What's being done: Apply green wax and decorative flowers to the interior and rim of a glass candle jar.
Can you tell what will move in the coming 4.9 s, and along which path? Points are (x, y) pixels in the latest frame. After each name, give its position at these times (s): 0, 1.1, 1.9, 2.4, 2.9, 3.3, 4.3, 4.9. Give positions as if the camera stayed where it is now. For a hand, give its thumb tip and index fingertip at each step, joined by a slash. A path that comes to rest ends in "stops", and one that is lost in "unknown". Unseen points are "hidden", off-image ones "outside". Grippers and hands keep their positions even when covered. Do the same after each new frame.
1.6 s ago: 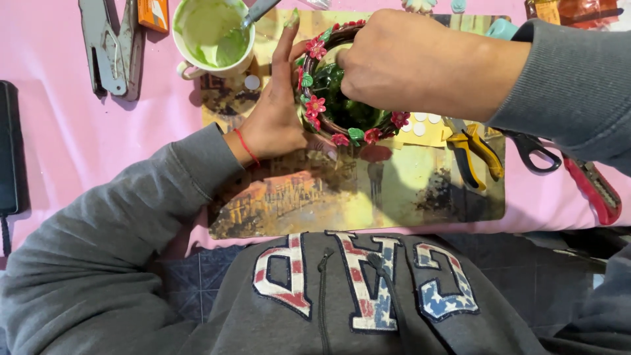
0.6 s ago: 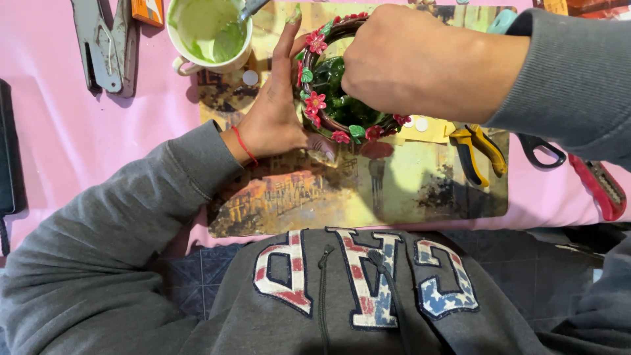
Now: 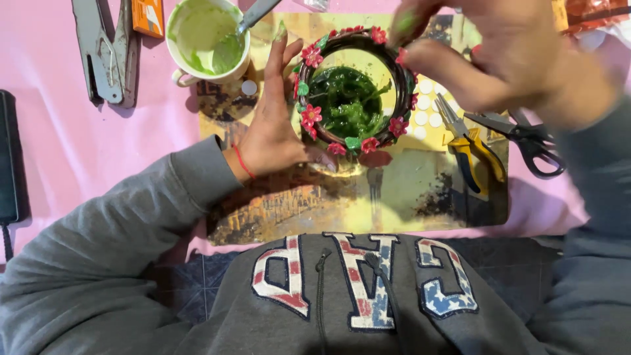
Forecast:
glass candle jar with red flower rim: (351, 97) (342, 129) (340, 135) stops
left hand: (341, 168)/(279, 34) (285, 156)/(304, 40) (201, 104)/(292, 40) (202, 102)/(297, 42) (205, 99)/(298, 40) (217, 109)/(289, 33) (186, 134)/(255, 22) (227, 163)/(300, 98)
right hand: (414, 47)/(407, 29) (436, 196)/(439, 152) (361, 139)/(325, 147) (360, 136)/(344, 149) (362, 142)/(349, 156) (390, 143)/(358, 144) (344, 152)/(347, 150) (338, 144)/(356, 144)

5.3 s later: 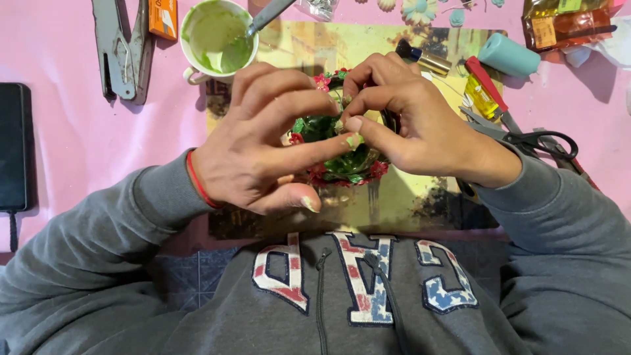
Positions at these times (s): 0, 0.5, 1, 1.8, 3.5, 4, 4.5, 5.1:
left hand: (323, 199)/(349, 139) (329, 184)/(332, 140) (314, 111)/(340, 132) (287, 102)/(349, 131) (219, 53)/(212, 47) (203, 27)/(208, 29) (212, 31)/(202, 32) (204, 31)/(209, 28)
right hand: (359, 128)/(354, 130) (360, 124)/(354, 126) (381, 125)/(358, 123) (351, 139)/(355, 111) unknown

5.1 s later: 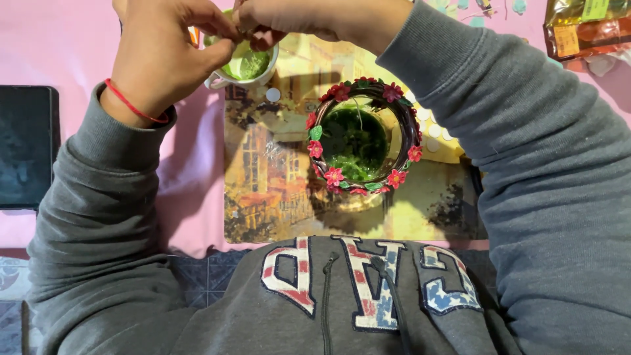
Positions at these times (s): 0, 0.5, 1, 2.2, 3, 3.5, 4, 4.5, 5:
left hand: (225, 42)/(230, 39) (236, 34)/(238, 26) (228, 44)/(228, 35) (221, 39)/(229, 23) (223, 35)/(232, 33) (223, 37)/(226, 18) (223, 25)/outside (217, 31)/outside (209, 23)/outside
right hand: (248, 34)/(236, 37) (248, 28)/(237, 26) (248, 28)/(239, 18) (264, 20)/(243, 25) (254, 25)/(241, 18) (248, 28)/(232, 19) (221, 23)/(228, 21) (238, 30)/(225, 20) (257, 20)/(235, 14)

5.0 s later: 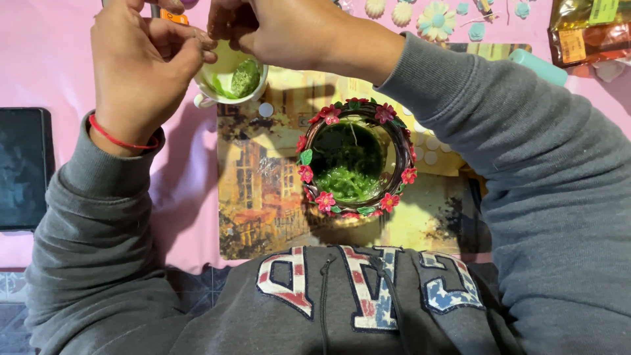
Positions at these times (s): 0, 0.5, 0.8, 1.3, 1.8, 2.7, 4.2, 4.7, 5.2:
left hand: (195, 45)/(178, 6) (213, 48)/(193, 20) (192, 45)/(200, 35) (202, 44)/(208, 43) (193, 45)/(208, 49) (204, 46)/(197, 50) (200, 58)/(205, 46) (185, 50)/(206, 38) (189, 50)/outside
right hand: (244, 40)/(221, 36) (223, 30)/(220, 26) (242, 36)/(216, 32) (245, 35)/(221, 35) (220, 8)/(239, 36) (244, 36)/(227, 43) (249, 51)/(222, 52) (219, 58)/(224, 41) (248, 56)/(216, 56)

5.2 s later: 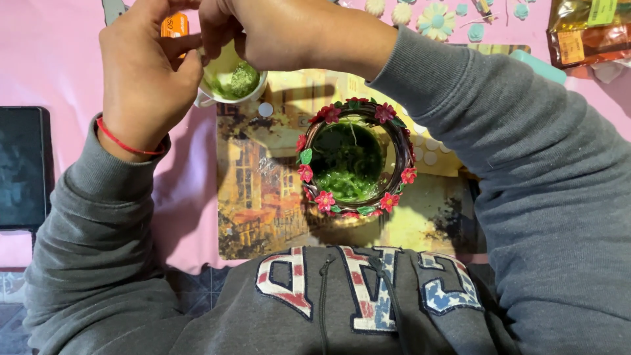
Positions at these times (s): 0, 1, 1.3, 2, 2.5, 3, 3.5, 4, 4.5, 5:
left hand: (189, 50)/outside (190, 38)/(201, 44) (197, 45)/(212, 29) (192, 49)/(191, 28) (196, 50)/(192, 24) (186, 39)/(198, 44) (212, 50)/(200, 52) (215, 56)/(202, 48) (211, 44)/outside (186, 38)/(190, 5)
right hand: (248, 57)/(217, 56) (222, 49)/(213, 40) (212, 60)/(221, 38) (227, 57)/(211, 39) (227, 66)/(207, 32) (230, 44)/(226, 54) (215, 51)/(240, 39) (218, 70)/(227, 48) (257, 39)/(248, 38) (491, 122)/(478, 105)

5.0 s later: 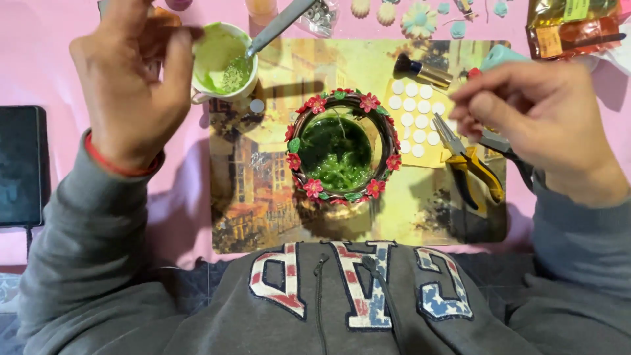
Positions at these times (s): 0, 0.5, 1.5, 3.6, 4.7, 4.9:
glass candle jar with red flower rim: (341, 150) (341, 150) (341, 150) (341, 149) (346, 119) (346, 119)
left hand: (179, 32)/(182, 1) (205, 57)/(189, 66) (217, 50)/(186, 75) (253, 131)/(283, 70) (257, 143)/(293, 77) (250, 134)/(297, 65)
right hand: (470, 109)/(458, 94) (443, 234)/(429, 220) (455, 207)/(441, 197) (447, 0)/(438, 11) (465, 97)/(395, 44) (454, 125)/(388, 68)

